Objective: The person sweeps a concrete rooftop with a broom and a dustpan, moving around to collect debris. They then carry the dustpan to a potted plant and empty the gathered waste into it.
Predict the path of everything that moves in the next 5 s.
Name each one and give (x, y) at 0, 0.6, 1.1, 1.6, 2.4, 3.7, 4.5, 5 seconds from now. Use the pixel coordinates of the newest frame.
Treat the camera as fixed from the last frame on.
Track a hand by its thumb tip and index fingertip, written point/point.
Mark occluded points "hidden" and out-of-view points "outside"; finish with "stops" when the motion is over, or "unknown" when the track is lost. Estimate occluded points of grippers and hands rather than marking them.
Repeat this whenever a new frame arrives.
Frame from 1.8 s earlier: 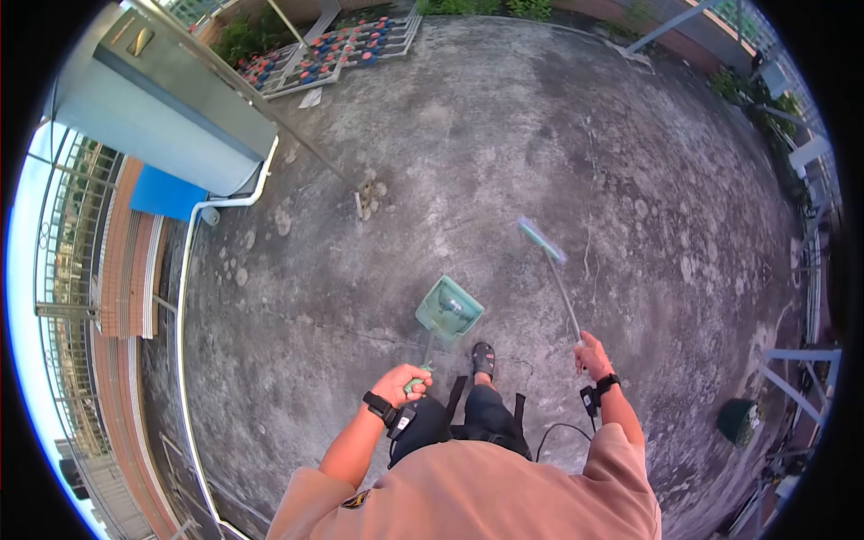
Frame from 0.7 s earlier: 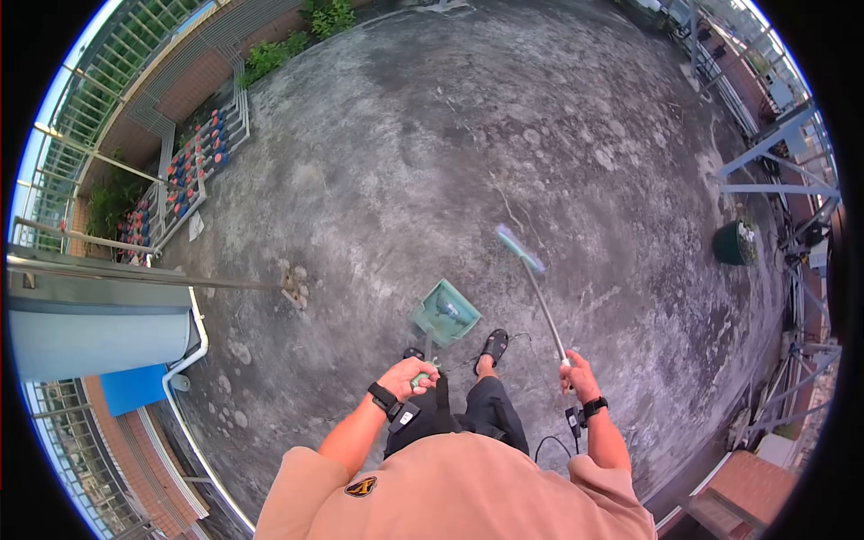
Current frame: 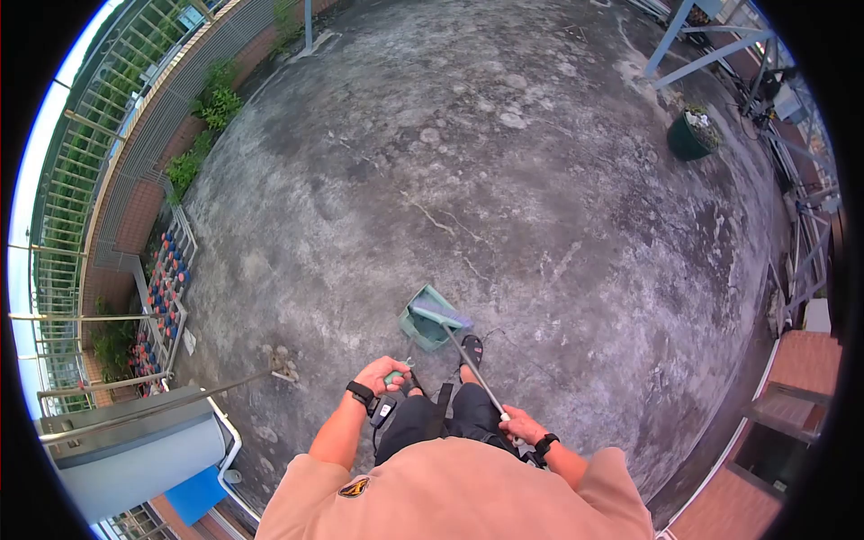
green long-handled dustpan: (427, 323) (423, 311) (418, 307) (504, 296) (584, 275) (565, 190) (658, 210) (654, 206)
broom with purple bristles: (441, 317) (541, 278) (438, 310) (598, 282) (578, 283) (583, 199) (650, 228) (682, 231)
left hand: (407, 369)/(406, 372) (406, 364)/(404, 363) (406, 351)/(404, 349) (462, 335)/(460, 337) (556, 298)/(553, 299) (551, 222)/(549, 224) (639, 223)/(637, 225) (636, 222)/(634, 222)
right hand: (504, 425)/(504, 405) (526, 380)/(541, 368) (445, 440)/(459, 423) (572, 384)/(582, 375) (564, 410)/(566, 396) (596, 324)/(600, 314) (626, 318)/(629, 308) (668, 314)/(667, 314)

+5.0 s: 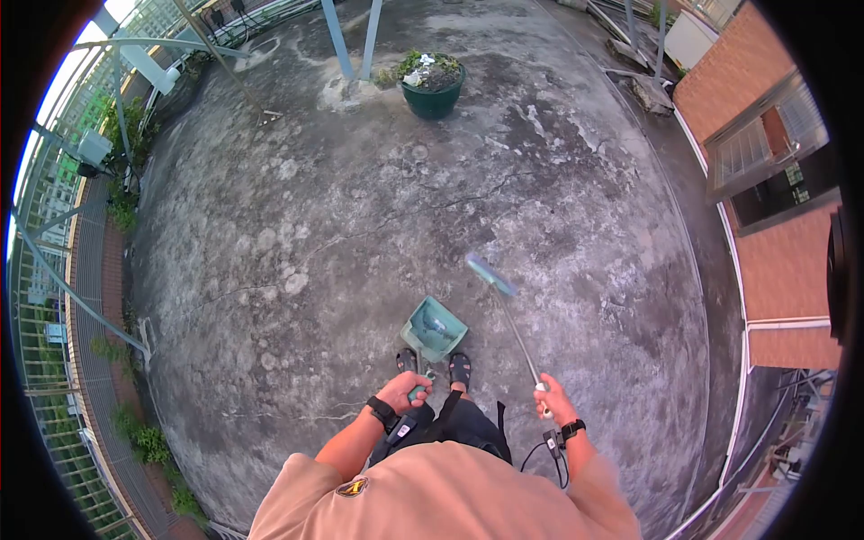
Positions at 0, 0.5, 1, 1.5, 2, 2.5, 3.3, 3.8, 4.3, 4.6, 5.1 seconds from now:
green long-handled dustpan: (433, 331) (438, 320) (465, 321) (557, 310) (571, 310) (576, 263) (574, 227) (597, 237) (585, 231) (566, 230) (549, 226)
broom with purple bristles: (491, 278) (490, 308) (511, 307) (625, 296) (565, 313) (633, 254) (588, 230) (634, 221) (582, 245) (613, 218) (556, 242)
left hand: (428, 382)/(427, 385) (434, 365)/(430, 368) (447, 368)/(443, 368) (519, 353)/(516, 356) (545, 333)/(544, 336) (557, 300)/(553, 301) (569, 255)/(565, 253) (576, 262)/(576, 266) (579, 264)/(578, 266) (559, 273)/(557, 274) (562, 269)/(559, 270)
right hand: (536, 397)/(542, 377) (479, 430)/(492, 410) (513, 430)/(522, 415) (592, 371)/(599, 362) (570, 433)/(566, 419) (603, 330)/(607, 323) (602, 348)/(603, 339) (619, 304)/(626, 295) (629, 351)/(621, 343) (636, 300)/(635, 295) (589, 362)/(588, 351)

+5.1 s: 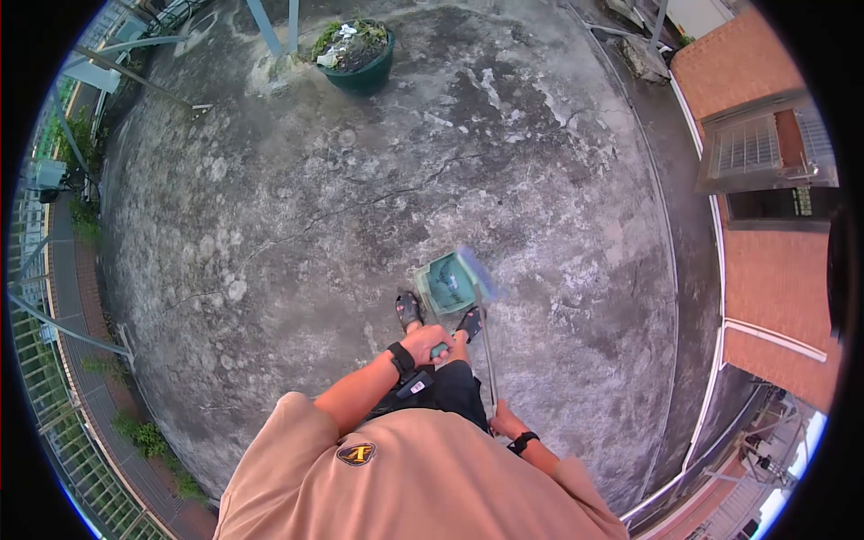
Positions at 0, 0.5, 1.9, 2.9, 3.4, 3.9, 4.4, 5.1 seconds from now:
green long-handled dustpan: (447, 285) (438, 276) (425, 231) (367, 229) (370, 185) (358, 201) (297, 224) (293, 223)
broom with purple bristles: (477, 275) (506, 205) (480, 134) (395, 133) (394, 130) (369, 173) (317, 130) (281, 173)
left hand: (453, 344)/(452, 341) (439, 329)/(437, 331) (439, 285)/(433, 283) (402, 262)/(402, 264) (394, 233)/(396, 236) (390, 238)/(388, 237) (338, 243)/(339, 245) (327, 247)/(328, 249)
right hand: (490, 421)/(495, 405) (546, 357)/(551, 349) (538, 239)/(540, 232) (522, 224)/(522, 218) (503, 211)/(501, 200) (526, 210)/(525, 202) (407, 180)/(411, 171) (412, 162)/(406, 154)

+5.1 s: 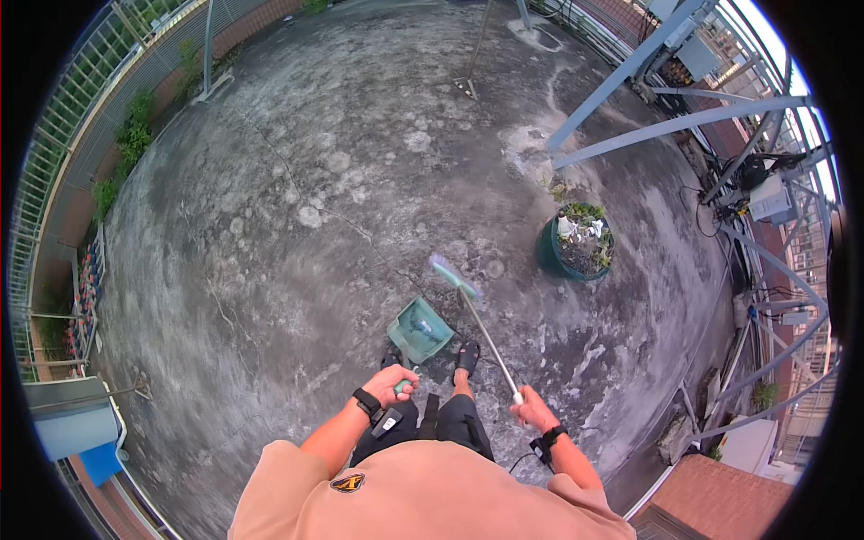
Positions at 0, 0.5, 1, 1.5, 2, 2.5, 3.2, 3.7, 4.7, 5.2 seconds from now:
green long-handled dustpan: (420, 332) (464, 313) (447, 323) (444, 319) (435, 327) (435, 323) (413, 330) (409, 316) (376, 320) (398, 312)
broom with purple bristles: (456, 279) (505, 227) (457, 311) (495, 228) (445, 317) (483, 230) (427, 318) (450, 228) (399, 218) (417, 294)
left hand: (415, 379)/(413, 379) (430, 368)/(432, 375) (430, 366)/(431, 370) (424, 370)/(427, 375) (428, 369)/(429, 374) (430, 374)/(432, 379) (430, 372)/(430, 375) (425, 372)/(426, 375) (402, 369)/(401, 371) (400, 364)/(405, 371)
right hand: (512, 408)/(515, 395) (519, 327)/(517, 316) (531, 419)/(524, 399) (520, 318)/(519, 304) (524, 428)/(520, 407) (531, 332)/(531, 311) (534, 419)/(529, 399) (506, 326)/(503, 308) (475, 304)/(471, 291) (522, 392)/(523, 387)

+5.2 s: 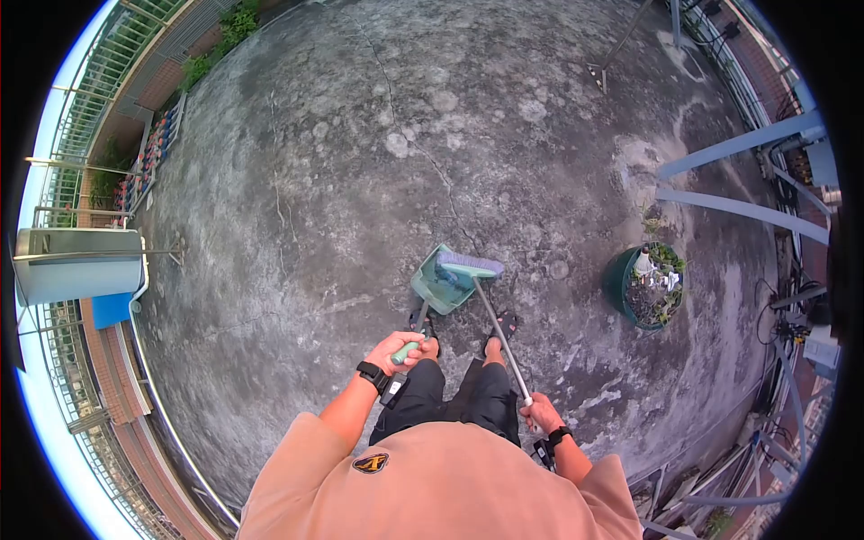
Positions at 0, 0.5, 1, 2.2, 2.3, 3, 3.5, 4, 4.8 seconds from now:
green long-handled dustpan: (443, 283) (421, 281) (397, 278) (421, 285) (421, 286) (424, 278) (533, 252) (737, 294) (701, 327)
broom with purple bristles: (471, 269) (461, 265) (438, 284) (436, 263) (428, 263) (476, 263) (566, 334) (584, 408) (570, 419)
left hand: (422, 335)/(424, 345) (415, 331)/(412, 339) (409, 330)/(408, 336) (418, 337)/(417, 344) (419, 336)/(419, 344) (417, 351)/(416, 355) (436, 357)/(438, 349) (529, 414)/(557, 371) (516, 376)/(546, 352)
right hand: (524, 412)/(527, 407) (505, 419)/(513, 410) (533, 401)/(537, 398) (550, 379)/(552, 375) (533, 376)/(535, 371) (562, 409)/(568, 408) (495, 477)/(498, 478) (507, 480)/(507, 484) (494, 480)/(493, 481)

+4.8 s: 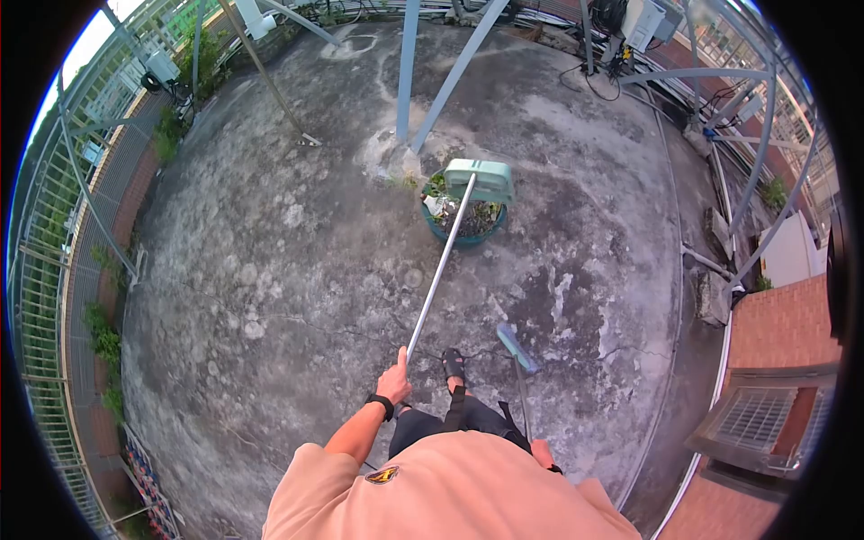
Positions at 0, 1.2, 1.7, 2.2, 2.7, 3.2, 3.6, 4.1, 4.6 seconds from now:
green long-handled dustpan: (477, 182) (493, 185) (467, 176) (481, 176) (483, 180) (471, 170) (455, 174) (469, 184) (422, 195)
broom with purple bristles: (516, 348) (510, 191) (480, 190) (482, 186) (506, 204) (479, 196) (528, 213) (485, 180) (561, 207)
left hand: (403, 381)/(400, 346) (423, 383)/(425, 347) (408, 374)/(407, 346) (420, 377)/(422, 345) (426, 382)/(426, 350) (426, 384)/(424, 352) (418, 387)/(414, 359) (424, 391)/(422, 367) (401, 381)/(396, 362)
right hand: (523, 448)/(527, 449) (480, 417)/(490, 415) (491, 387)/(499, 390) (490, 396)/(497, 396) (519, 398)/(526, 400) (508, 395)/(517, 396) (510, 410)/(516, 410) (497, 390)/(503, 386) (509, 399)/(512, 399)

